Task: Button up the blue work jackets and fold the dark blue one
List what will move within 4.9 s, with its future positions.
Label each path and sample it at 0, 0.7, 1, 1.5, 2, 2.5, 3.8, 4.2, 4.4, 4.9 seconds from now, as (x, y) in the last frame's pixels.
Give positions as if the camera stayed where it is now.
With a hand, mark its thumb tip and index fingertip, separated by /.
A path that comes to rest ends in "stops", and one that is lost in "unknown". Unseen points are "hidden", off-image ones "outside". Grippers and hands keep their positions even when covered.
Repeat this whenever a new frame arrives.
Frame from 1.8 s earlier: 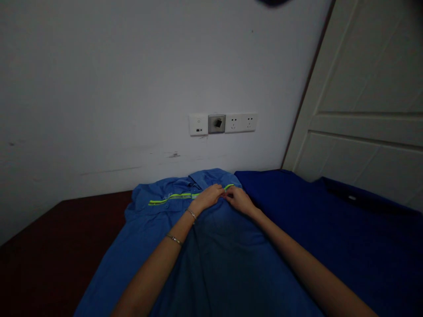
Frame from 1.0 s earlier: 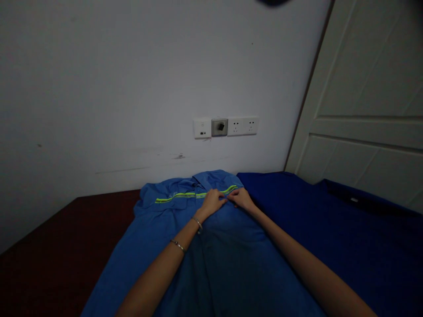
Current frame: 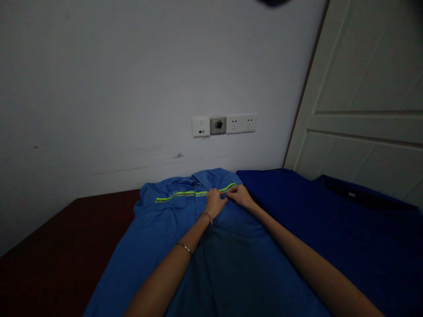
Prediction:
blue work jacket with neon stripe: (211, 243) (211, 244) (211, 245) (210, 247) (203, 251) (203, 259) (208, 266) stops
left hand: (226, 197)/(224, 194) (225, 198)/(225, 194) (225, 198)/(224, 194) (225, 194)/(224, 186) (194, 201)/(196, 189) (186, 221)/(193, 213) (197, 217)/(200, 212) (199, 214)/(201, 210) (199, 212)/(201, 212) (196, 217)/(201, 214)
right hand: (227, 194)/(227, 196) (227, 197)/(224, 196) (228, 197)/(226, 196) (232, 195)/(231, 194) (232, 196)/(234, 196) (201, 222)/(203, 220) (209, 217)/(205, 218) (208, 219)/(202, 215) (208, 216)/(202, 210) (208, 212)/(202, 206)

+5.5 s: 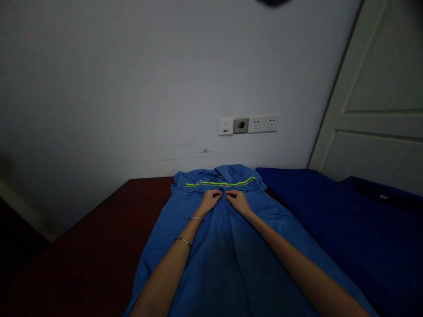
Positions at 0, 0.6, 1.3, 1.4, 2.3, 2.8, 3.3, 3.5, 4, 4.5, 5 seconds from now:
left hand: (221, 196)/(224, 195) (221, 195)/(225, 195) (221, 196)/(220, 193) (220, 196)/(219, 193) (218, 197)/(217, 192) (220, 194)/(215, 191) (220, 196)/(215, 191) (219, 196)/(215, 191) (219, 197)/(216, 194) (219, 197)/(219, 195) (223, 197)/(225, 196)

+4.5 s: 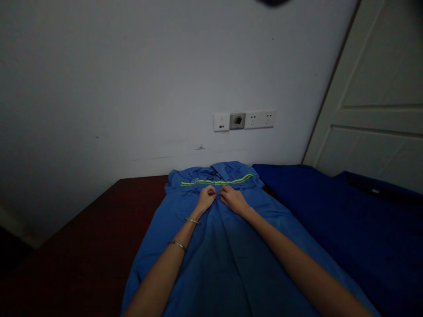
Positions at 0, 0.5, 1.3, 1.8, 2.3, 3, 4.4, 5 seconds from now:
right hand: (221, 197)/(220, 197) (223, 196)/(221, 195) (222, 195)/(221, 195) (222, 194)/(220, 194) (223, 189)/(219, 183) (221, 193)/(212, 187) (222, 190)/(217, 186) (224, 190)/(221, 189)

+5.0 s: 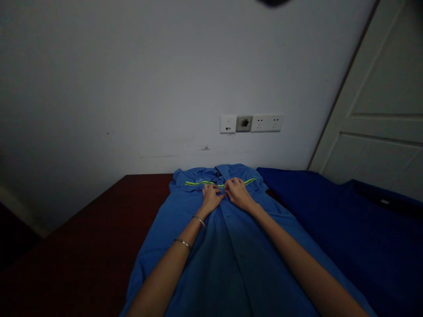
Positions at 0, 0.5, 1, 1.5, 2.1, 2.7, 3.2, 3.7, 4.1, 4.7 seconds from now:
blue work jacket with neon stripe: (227, 232) (227, 232) (226, 232) (226, 232) (226, 233) (226, 234) (227, 236) (229, 241) stops
left hand: (225, 194)/(223, 194) (225, 196)/(222, 195) (225, 197)/(223, 196) (224, 195)/(224, 196) (223, 193)/(223, 196) (223, 194)/(223, 195) (226, 201)/(217, 186) (220, 202)/(221, 196) (215, 220)/(222, 220) (224, 230)/(226, 222)
right hand: (228, 191)/(225, 190) (229, 193)/(228, 191) (227, 194)/(225, 193) (227, 193)/(225, 191) (226, 194)/(224, 193) (226, 196)/(225, 193) (232, 203)/(233, 191) (238, 211)/(235, 207) (228, 233)/(229, 227) (241, 224)/(235, 210)

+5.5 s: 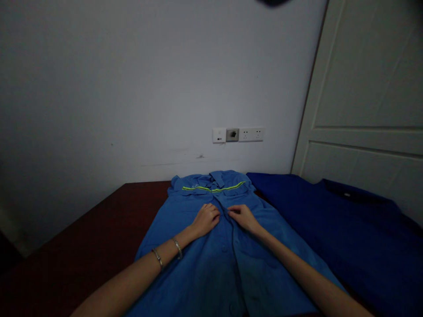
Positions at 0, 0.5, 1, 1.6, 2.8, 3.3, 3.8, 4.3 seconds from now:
left hand: (219, 218)/(222, 217) (219, 211)/(223, 211) (221, 211)/(223, 212) (220, 211)/(224, 213) (222, 211)/(215, 207) (222, 211)/(214, 208) (220, 211)/(214, 209) (221, 216)/(225, 211)

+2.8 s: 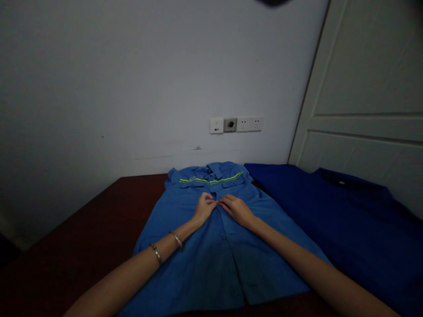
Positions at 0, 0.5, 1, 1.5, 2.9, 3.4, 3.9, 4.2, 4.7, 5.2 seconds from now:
left hand: (220, 202)/(212, 199) (220, 202)/(211, 200) (218, 202)/(211, 201) (219, 207)/(222, 202) (220, 205)/(219, 204) (220, 204)/(220, 206) (218, 203)/(220, 206) (217, 202)/(219, 203) stops

